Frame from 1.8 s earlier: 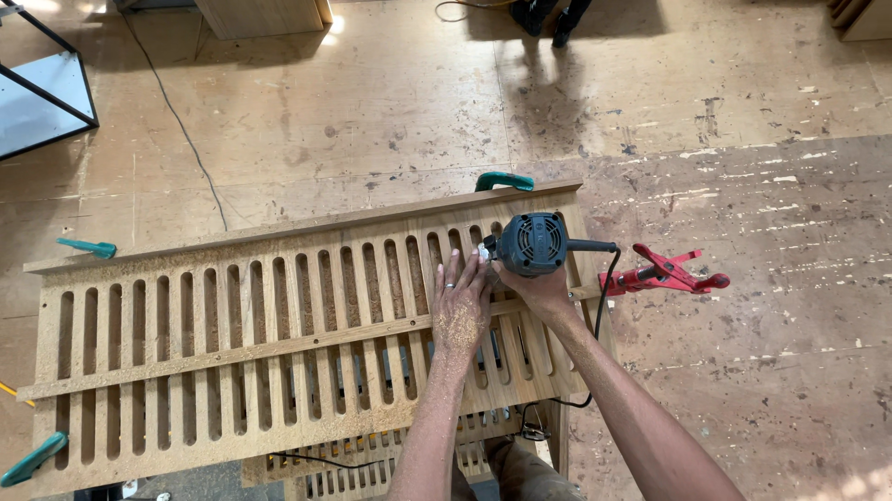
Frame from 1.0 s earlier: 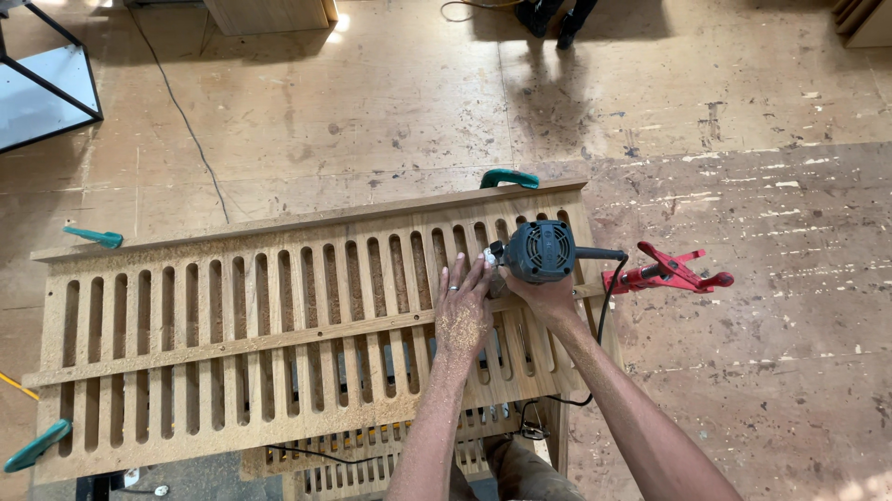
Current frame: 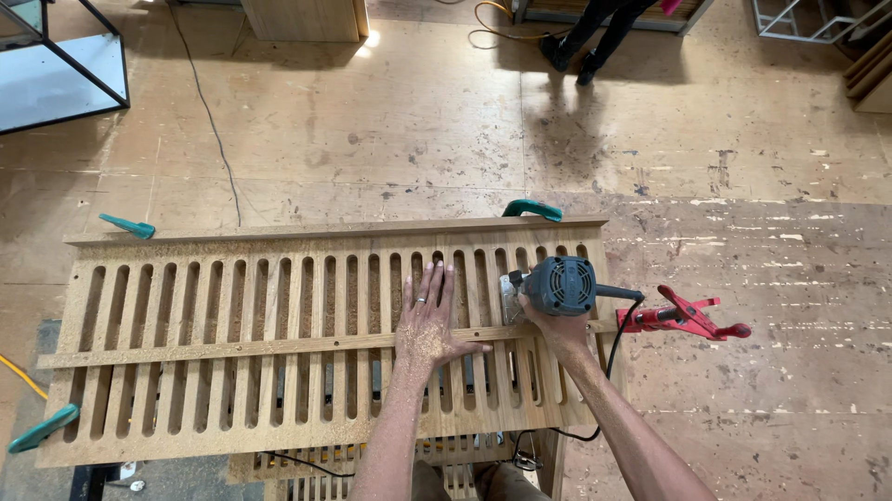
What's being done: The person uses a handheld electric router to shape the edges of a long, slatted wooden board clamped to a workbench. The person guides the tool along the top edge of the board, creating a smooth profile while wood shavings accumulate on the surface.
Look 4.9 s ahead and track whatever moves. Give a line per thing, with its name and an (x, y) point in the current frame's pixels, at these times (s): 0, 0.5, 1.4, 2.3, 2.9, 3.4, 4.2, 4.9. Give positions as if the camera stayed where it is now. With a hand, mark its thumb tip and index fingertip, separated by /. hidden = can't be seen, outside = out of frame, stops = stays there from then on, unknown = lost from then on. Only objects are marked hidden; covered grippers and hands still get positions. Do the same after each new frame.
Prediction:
blue corded trim router: (557, 288) (558, 290) (555, 260) (516, 238) (515, 236) (532, 270) (540, 291) (525, 251)
right hand: (511, 295)/(540, 271) (512, 298)/(544, 276) (515, 294)/(534, 259) (496, 253)/(518, 215) (505, 258)/(521, 220) (519, 294)/(533, 254) (520, 311)/(535, 272) (505, 273)/(522, 241)

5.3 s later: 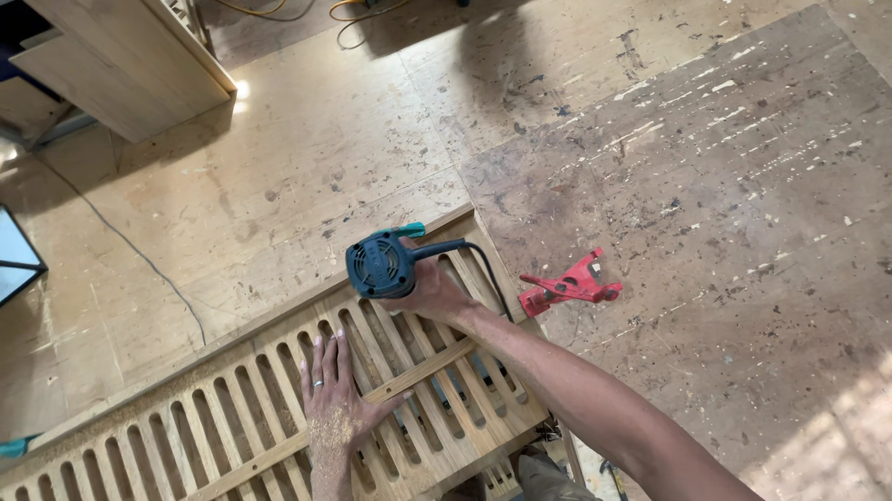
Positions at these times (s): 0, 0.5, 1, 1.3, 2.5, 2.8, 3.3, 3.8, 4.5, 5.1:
blue corded trim router: (382, 267) (404, 285) (426, 311) (428, 290) (394, 236) (408, 238) (420, 245) (442, 264) (458, 277) (455, 281)
left hand: (410, 393)/(338, 331) (411, 391)/(338, 329) (425, 355)/(388, 316) (428, 344)/(395, 305) (404, 319)/(392, 297) (424, 321)/(411, 300) (434, 327)/(415, 305) (446, 337)/(418, 308) stops
right hand: (374, 302)/(375, 255) (388, 318)/(395, 289) (399, 347)/(410, 326) (397, 333)/(417, 293) (358, 263)/(388, 224) (377, 265)/(400, 228) (388, 278)/(414, 236) (413, 296)/(437, 251) (418, 309)/(455, 260) (422, 310)/(444, 276)

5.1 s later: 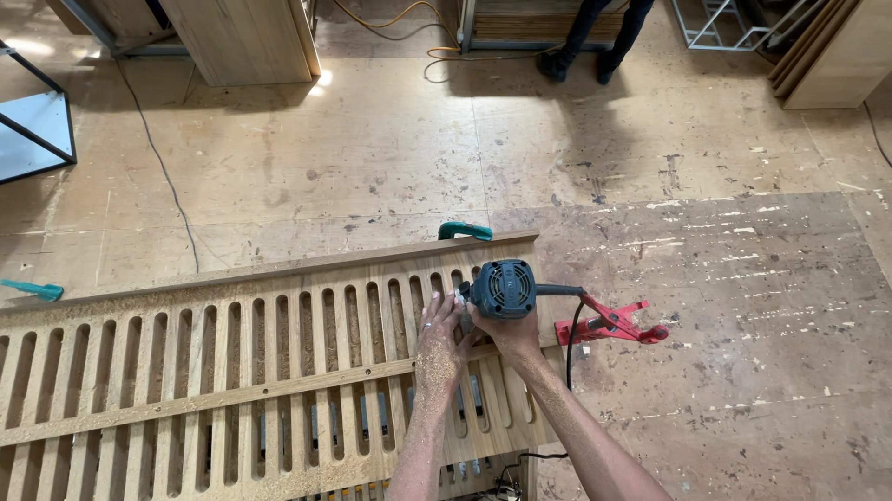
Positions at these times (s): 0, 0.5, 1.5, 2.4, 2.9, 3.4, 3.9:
blue corded trim router: (502, 291) (502, 290) (501, 267) (504, 251) (507, 253) (501, 257) (503, 273)
left hand: (478, 337)/(463, 304) (481, 333)/(461, 303) (473, 312)/(455, 286) (471, 297)/(453, 270) (478, 298)/(461, 270) (469, 301)/(459, 278) (471, 317)/(461, 291)
right hand: (465, 305)/(491, 285) (463, 302)/(492, 283) (469, 280)/(502, 255) (464, 263)/(502, 240) (476, 265)/(496, 245) (469, 276)/(492, 247) (474, 292)/(495, 263)

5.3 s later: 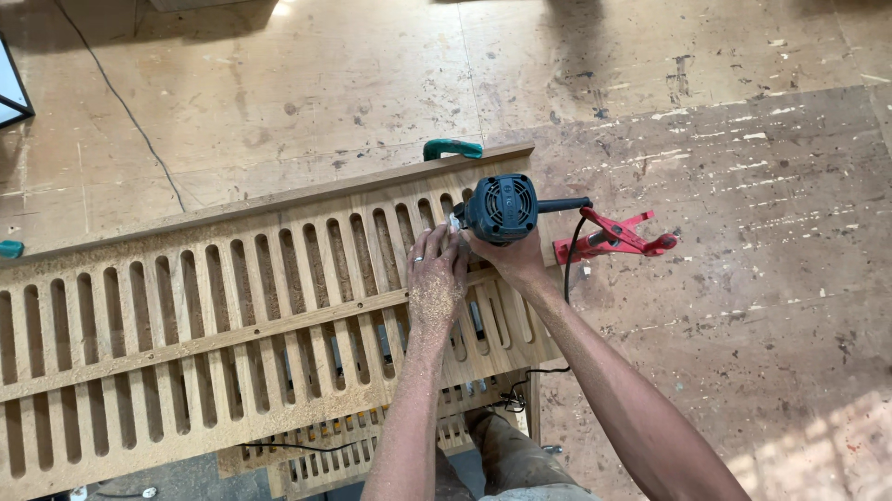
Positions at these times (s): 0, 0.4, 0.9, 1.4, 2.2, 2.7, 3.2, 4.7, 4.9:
blue corded trim router: (500, 210) (500, 215) (503, 219) (505, 219) (495, 210) (490, 183) (486, 171) (503, 212) (504, 219)
left hand: (467, 257)/(458, 235) (458, 260)/(458, 238) (459, 266)/(461, 243) (460, 269)/(459, 241) (452, 264)/(448, 238) (579, 317)/(558, 278) (560, 298)/(555, 286) (531, 386)/(534, 371) (531, 388)/(539, 383)
right hand: (464, 233)/(490, 198) (461, 236)/(484, 204) (468, 238)/(492, 210) (467, 239)/(496, 209) (455, 227)/(491, 192) (456, 207)/(472, 178) (451, 195)/(472, 168) (467, 235)/(482, 215) (469, 241)/(485, 218)

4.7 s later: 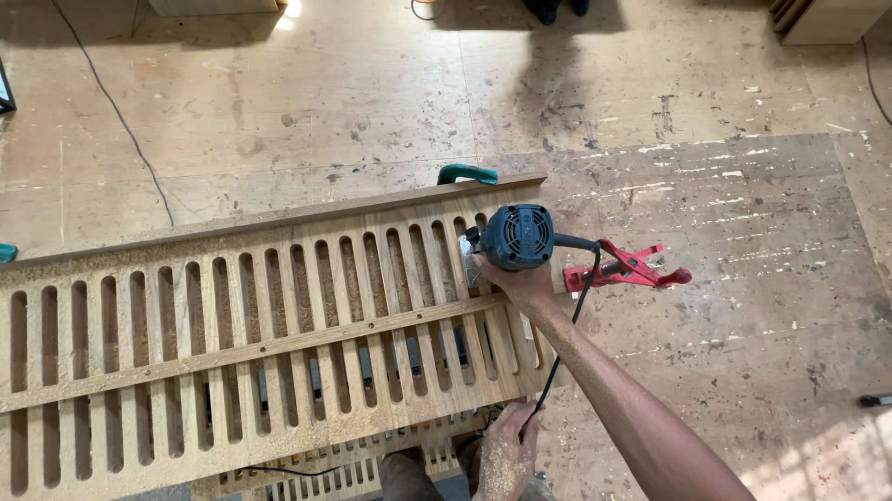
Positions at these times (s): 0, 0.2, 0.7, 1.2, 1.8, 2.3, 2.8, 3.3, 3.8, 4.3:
blue corded trim router: (514, 239) (515, 246) (518, 249) (521, 252) (524, 245) (521, 232) (517, 219) (516, 206) (511, 194) (497, 201)
left hand: (537, 414)/(540, 399) (537, 416)/(543, 411) (478, 308)/(462, 281) (489, 312)/(472, 285) (494, 315)/(472, 282) (495, 314)/(470, 269) (495, 315)/(467, 259) (486, 312)/(463, 249) (498, 315)/(459, 236) (501, 322)/(451, 231)
right hand: (479, 260)/(492, 241) (480, 266)/(496, 244) (475, 267)/(495, 246) (481, 273)/(501, 251) (488, 263)/(507, 243) (482, 247)/(507, 225) (472, 237)/(504, 214) (473, 225)/(499, 198) (470, 211)/(493, 191) (449, 212)/(500, 188)

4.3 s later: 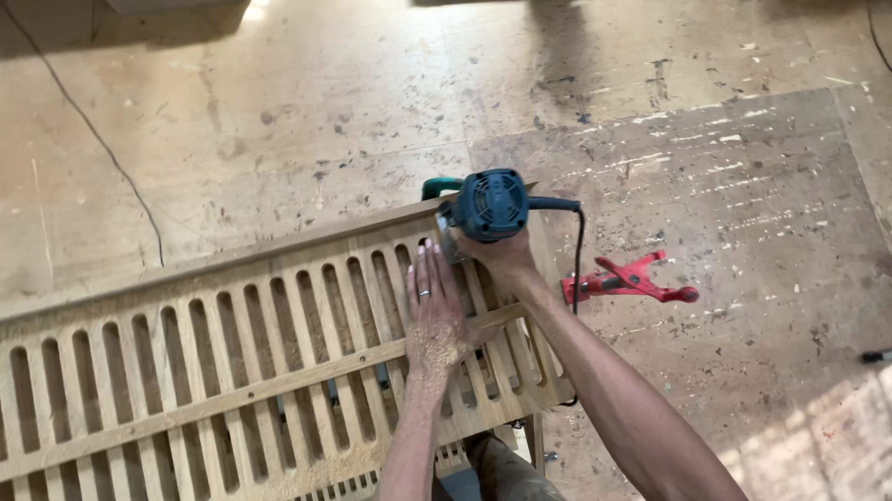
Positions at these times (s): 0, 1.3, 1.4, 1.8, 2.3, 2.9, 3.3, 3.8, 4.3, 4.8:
blue corded trim router: (486, 209) (473, 171) (471, 167) (500, 134) (501, 161) (494, 171) (497, 191) (512, 216) (527, 239) (535, 239)
left hand: (499, 337)/(439, 249) (504, 331)/(443, 245) (505, 331)/(442, 244) (504, 333)/(441, 247) (500, 280)/(464, 239) (497, 264)/(479, 234) (502, 274)/(476, 239) (504, 290)/(476, 240) stops
right hand: (436, 227)/(490, 192) (441, 186)/(464, 158) (442, 187)/(467, 162) (461, 150)/(490, 123) (465, 168)/(498, 154) (459, 185)/(491, 169) (472, 214)/(495, 189) (482, 238)/(505, 213) (487, 263)/(499, 233) (490, 250)/(510, 232)

